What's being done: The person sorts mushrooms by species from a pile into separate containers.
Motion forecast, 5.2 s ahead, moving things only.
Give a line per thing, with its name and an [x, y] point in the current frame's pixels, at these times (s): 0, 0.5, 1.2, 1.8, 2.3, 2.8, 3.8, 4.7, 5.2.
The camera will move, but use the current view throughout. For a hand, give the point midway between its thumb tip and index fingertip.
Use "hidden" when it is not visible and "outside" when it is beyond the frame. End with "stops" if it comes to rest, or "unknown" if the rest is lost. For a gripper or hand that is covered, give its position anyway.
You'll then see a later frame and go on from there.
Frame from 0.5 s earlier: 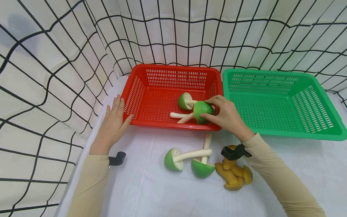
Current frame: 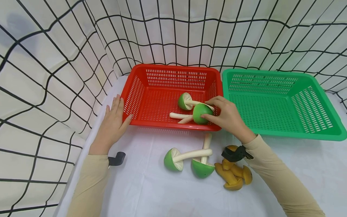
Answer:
right hand: [197, 111] [203, 115] [210, 129] [210, 141] [203, 148] [200, 151] [198, 151] stops

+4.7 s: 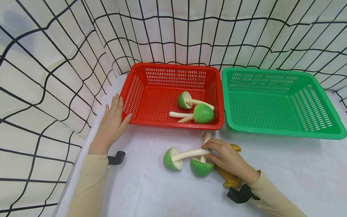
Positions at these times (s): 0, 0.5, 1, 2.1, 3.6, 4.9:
green-capped mushroom with white stem: [182, 156] [181, 155] [181, 154] [181, 151] [176, 140] [169, 129]
right hand: [197, 152] [196, 151] [195, 151] [195, 148] [192, 139] [187, 128]

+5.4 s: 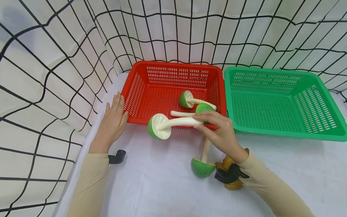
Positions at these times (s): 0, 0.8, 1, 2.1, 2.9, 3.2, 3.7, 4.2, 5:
green-capped mushroom with white stem: [169, 123] [166, 115] [165, 113] [157, 106] [158, 113] stops
right hand: [188, 123] [183, 115] [182, 113] [168, 105] [166, 113] [166, 112] [172, 111] [192, 115] [205, 136]

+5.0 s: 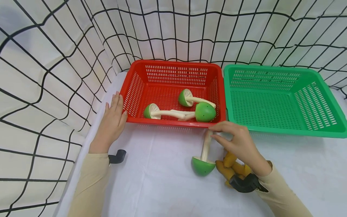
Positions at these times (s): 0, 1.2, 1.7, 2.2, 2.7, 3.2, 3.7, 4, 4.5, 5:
green-capped mushroom with white stem: [204, 159] [203, 159] [203, 159] [203, 159] [200, 164] [198, 170] [198, 163] [197, 161] [197, 157] [192, 141]
right hand: [204, 135] [198, 164] [196, 168] [197, 169] [196, 174] [196, 181] [197, 177] [198, 174] [201, 178] [194, 161]

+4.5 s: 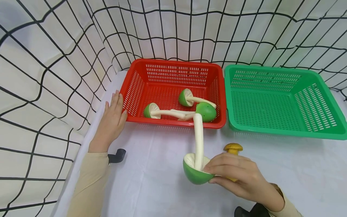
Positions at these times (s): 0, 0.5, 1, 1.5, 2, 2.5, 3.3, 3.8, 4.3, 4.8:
green-capped mushroom with white stem: [198, 158] [194, 142] [188, 129] [184, 119] [182, 107] [176, 100] [173, 100] stops
right hand: [202, 179] [195, 161] [188, 148] [185, 137] [181, 122] [175, 110] [169, 108] stops

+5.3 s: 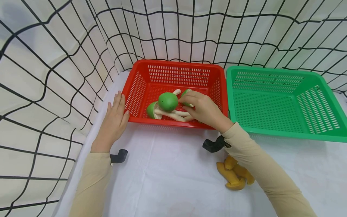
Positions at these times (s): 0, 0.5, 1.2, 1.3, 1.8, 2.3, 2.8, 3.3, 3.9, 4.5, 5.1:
right hand: [174, 106] [206, 107] [276, 110] [288, 110] [316, 108] [319, 107] unknown

